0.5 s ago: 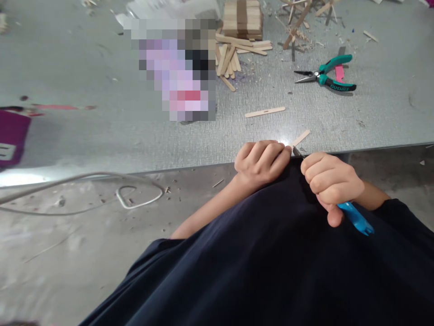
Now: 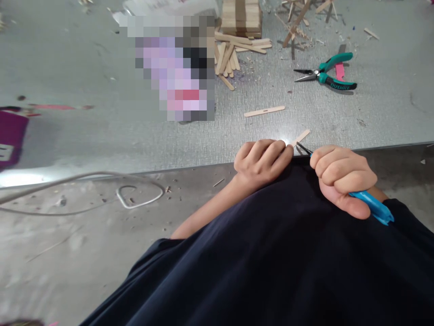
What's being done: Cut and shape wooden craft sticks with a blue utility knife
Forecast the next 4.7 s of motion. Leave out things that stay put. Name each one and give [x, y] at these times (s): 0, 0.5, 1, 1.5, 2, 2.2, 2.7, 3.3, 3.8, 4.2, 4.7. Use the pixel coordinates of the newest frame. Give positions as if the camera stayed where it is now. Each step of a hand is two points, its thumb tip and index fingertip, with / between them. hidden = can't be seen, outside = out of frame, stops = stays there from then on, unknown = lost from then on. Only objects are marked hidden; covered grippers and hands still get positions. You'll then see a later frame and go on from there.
blue utility knife: [347, 185] [347, 182] [356, 174] [356, 170] [363, 150] [370, 139] [362, 145] [361, 146] [362, 148] stops
wooden craft stick: [297, 141] [296, 143] [297, 147] [294, 151] [294, 148] [294, 146] [294, 145] [294, 144] [294, 143] [296, 144] [299, 144]
left hand: [282, 149]/[288, 151] [305, 170]/[292, 141] [316, 176]/[313, 129] [314, 181]/[309, 131] [310, 180]/[306, 124] [312, 178]/[307, 120] [313, 178]/[305, 121] [304, 160]/[304, 122] [308, 162]/[300, 127] [308, 164]/[299, 128] [304, 162]/[299, 128]
right hand: [386, 242]/[344, 193] [399, 228]/[347, 189] [395, 207]/[353, 183] [404, 203]/[354, 179] [421, 158]/[364, 156] outside/[370, 144] [411, 151]/[358, 154] [385, 145]/[358, 156] [381, 145]/[359, 156] [382, 146]/[362, 158] [387, 145]/[364, 159]

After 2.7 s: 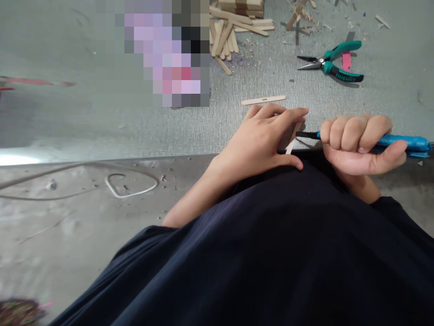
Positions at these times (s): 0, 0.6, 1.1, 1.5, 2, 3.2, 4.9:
blue utility knife: [366, 141] [365, 143] [366, 145] [365, 146] [366, 148] [365, 160] [341, 179]
left hand: [312, 174]/[306, 113] [303, 155]/[305, 115] [307, 158]/[301, 120] [307, 159]/[300, 121] [303, 157]/[300, 121] [299, 160]/[299, 122] [296, 164]/[304, 126]
right hand: [420, 150]/[360, 151] [393, 141]/[360, 154] [388, 141]/[361, 153] [389, 143]/[364, 156] [394, 142]/[366, 157] [392, 174]/[363, 173] [359, 227]/[342, 192]

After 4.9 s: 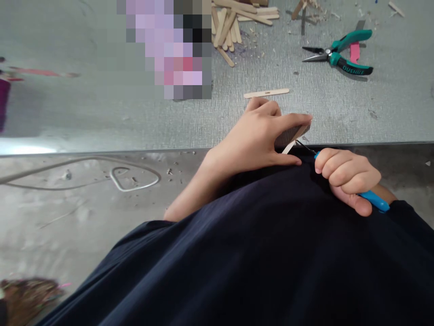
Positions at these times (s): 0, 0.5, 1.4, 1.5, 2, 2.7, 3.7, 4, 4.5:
blue utility knife: [344, 177] [346, 174] [371, 136] [372, 137] [372, 142] [373, 147] [382, 144] [373, 149] [359, 146]
left hand: [298, 160]/[308, 121] [304, 165]/[314, 123] [304, 157]/[310, 117] [302, 156]/[310, 115] [300, 153]/[307, 120] [300, 156]/[307, 119] [310, 163]/[301, 111] [313, 158]/[301, 112] [311, 153]/[299, 108]
right hand: [363, 227]/[345, 190] [356, 208]/[347, 190] [420, 135]/[372, 149] [419, 139]/[371, 150] [414, 142]/[373, 154] [410, 152]/[375, 160] outside/[384, 148] outside/[362, 156] [404, 108]/[351, 151]

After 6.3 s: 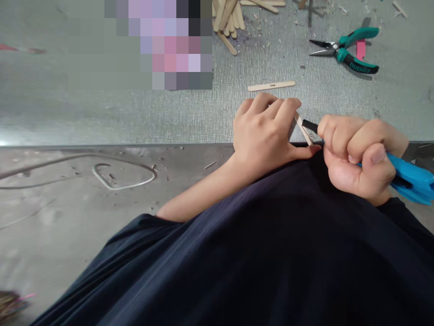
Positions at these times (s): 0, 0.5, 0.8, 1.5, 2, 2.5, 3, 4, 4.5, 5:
blue utility knife: [370, 158] [370, 159] [370, 162] [371, 155] [370, 155] [371, 153] [373, 159] [368, 166] [358, 173] [371, 167]
left hand: [316, 144]/[300, 112] [314, 142]/[299, 116] [317, 143]/[299, 114] [318, 144]/[300, 110] [318, 146]/[299, 113] [315, 144]/[300, 110] [314, 139]/[298, 114] [314, 140]/[297, 116] [314, 142]/[293, 126] [319, 148]/[291, 130]
right hand: [380, 144]/[357, 166] [380, 142]/[362, 168] [389, 158]/[362, 163] [399, 151]/[366, 167] [405, 140]/[363, 163] [384, 127]/[365, 159] [373, 147]/[359, 164] [370, 159]/[357, 170] [364, 183]/[351, 179] [389, 178]/[363, 172]

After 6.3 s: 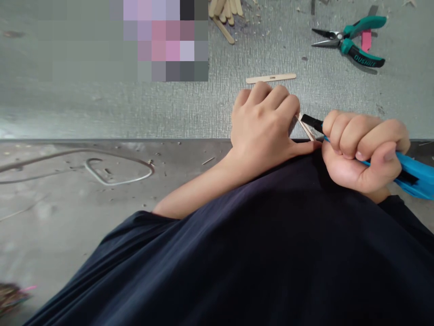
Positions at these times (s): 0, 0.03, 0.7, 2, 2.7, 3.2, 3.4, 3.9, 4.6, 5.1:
blue utility knife: [371, 154] [371, 154] [369, 162] [365, 165] [385, 125] [373, 133] [375, 130] [373, 124] [372, 122] [373, 129]
left hand: [316, 138]/[293, 121] [318, 139]/[294, 121] [318, 137]/[296, 123] [312, 138]/[296, 126] [308, 149]/[304, 119] [305, 151]/[303, 119] [305, 149]/[304, 122] [304, 150]/[306, 121] [318, 151]/[307, 116] [308, 143]/[312, 118]
right hand: [379, 140]/[361, 152] [379, 146]/[361, 154] [363, 156]/[354, 166] [372, 171]/[357, 174] outside/[403, 128] [424, 143]/[381, 145] outside/[390, 142] outside/[389, 127] outside/[389, 132] [427, 126]/[386, 140]

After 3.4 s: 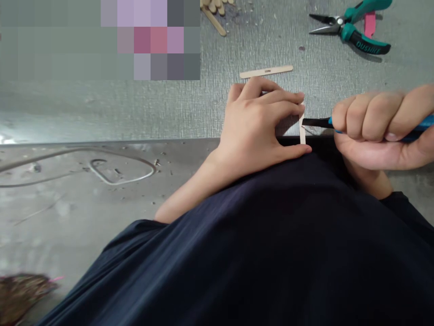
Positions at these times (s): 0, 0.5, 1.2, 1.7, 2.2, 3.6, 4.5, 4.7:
blue utility knife: [380, 125] [378, 118] [377, 117] [378, 124] [379, 132] [380, 148] [404, 136] [400, 128]
left hand: [305, 146]/[304, 117] [305, 147]/[306, 117] [318, 148]/[307, 111] [308, 139]/[312, 113] [316, 148]/[324, 113] [305, 141]/[319, 110] [312, 151]/[327, 98] [312, 142]/[318, 87]
right hand: outside/[396, 137] outside/[396, 121] outside/[395, 126] outside/[393, 136] outside/[392, 149] [413, 163]/[381, 162] outside/[406, 159] outside/[390, 139]

